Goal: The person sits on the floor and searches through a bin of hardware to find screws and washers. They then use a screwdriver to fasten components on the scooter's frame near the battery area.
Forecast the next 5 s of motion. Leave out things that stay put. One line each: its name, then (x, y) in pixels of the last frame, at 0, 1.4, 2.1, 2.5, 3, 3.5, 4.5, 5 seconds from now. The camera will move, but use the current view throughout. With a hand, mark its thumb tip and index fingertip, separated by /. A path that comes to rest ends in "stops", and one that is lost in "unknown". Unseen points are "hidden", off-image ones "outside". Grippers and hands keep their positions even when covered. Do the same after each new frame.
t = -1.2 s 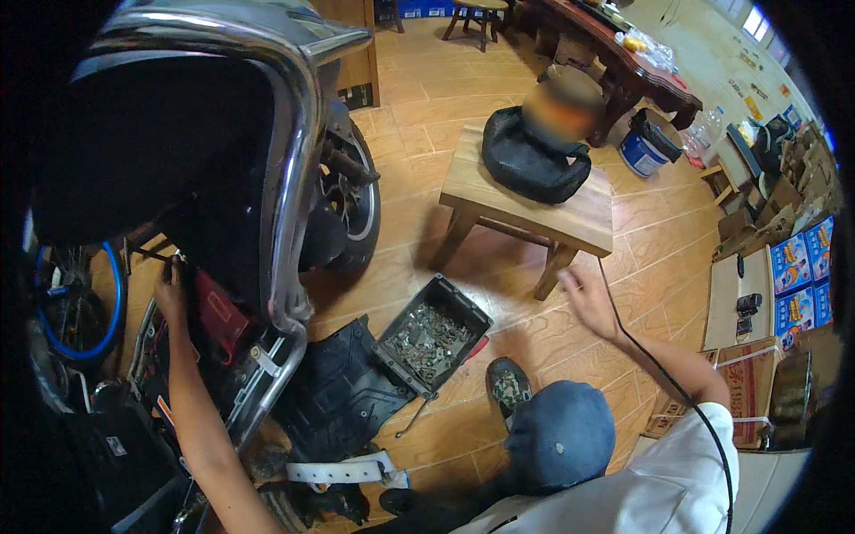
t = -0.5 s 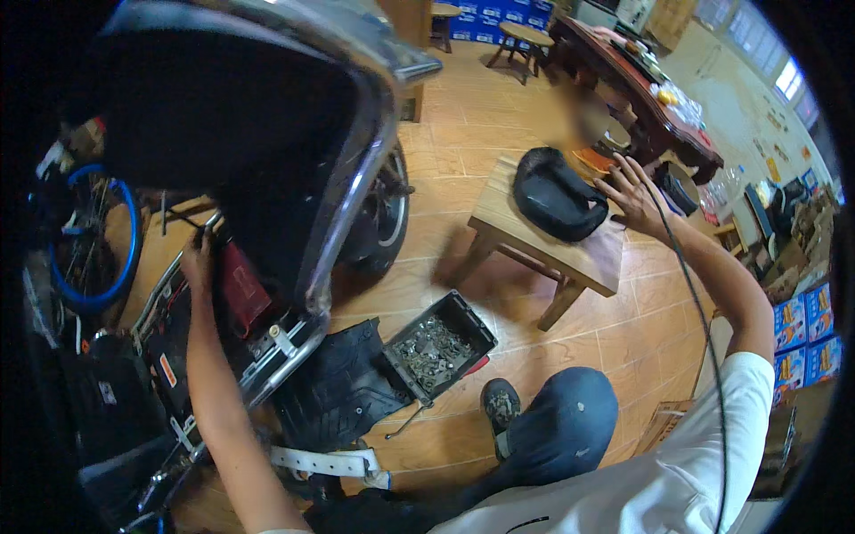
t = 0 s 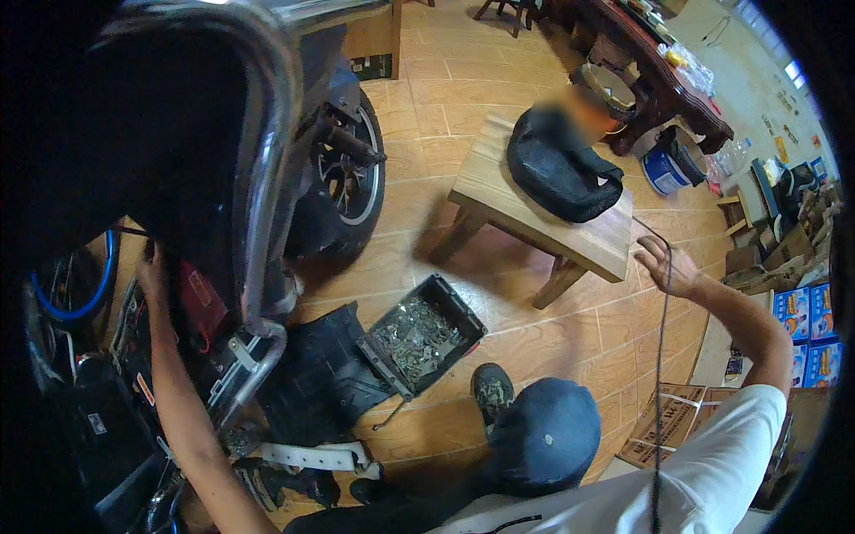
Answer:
small wooden stool: (537, 211) (500, 168) (330, 290) stops
black T-handle socket wrench: (134, 232) (135, 225) (160, 199) (151, 202) (152, 205) (164, 193) stops
left hand: (157, 237)/(155, 236) (163, 230)/(161, 231) (177, 220)/(171, 215) (180, 216)/(175, 211) (156, 222)/(159, 215) (163, 265)/(158, 261) stops
right hand: (653, 274)/(640, 257) (554, 168)/(537, 174) (180, 365)/(134, 365) (123, 200)/(126, 196) (122, 189)/(129, 173) (135, 159)/(137, 148) (135, 164)/(138, 155) (141, 159)/(141, 151)

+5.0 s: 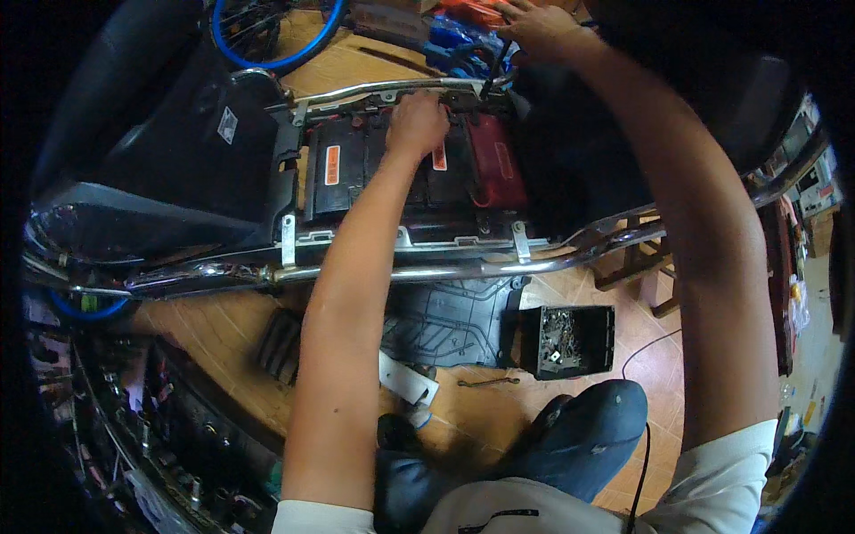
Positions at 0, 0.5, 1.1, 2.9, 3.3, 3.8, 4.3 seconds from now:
black T-handle socket wrench: (500, 60) (492, 73) (493, 65) (468, 71) (468, 70) (479, 77) (476, 73)
left hand: (440, 105)/(435, 102) (439, 102)/(434, 98) (439, 105)/(434, 99) (484, 36)/(475, 41) (482, 38)/(480, 28) (521, 44)/(516, 23) (495, 29)/(486, 21)
right hand: (519, 29)/(519, 23) (495, 15)/(505, 18) (510, 1)/outside unknown

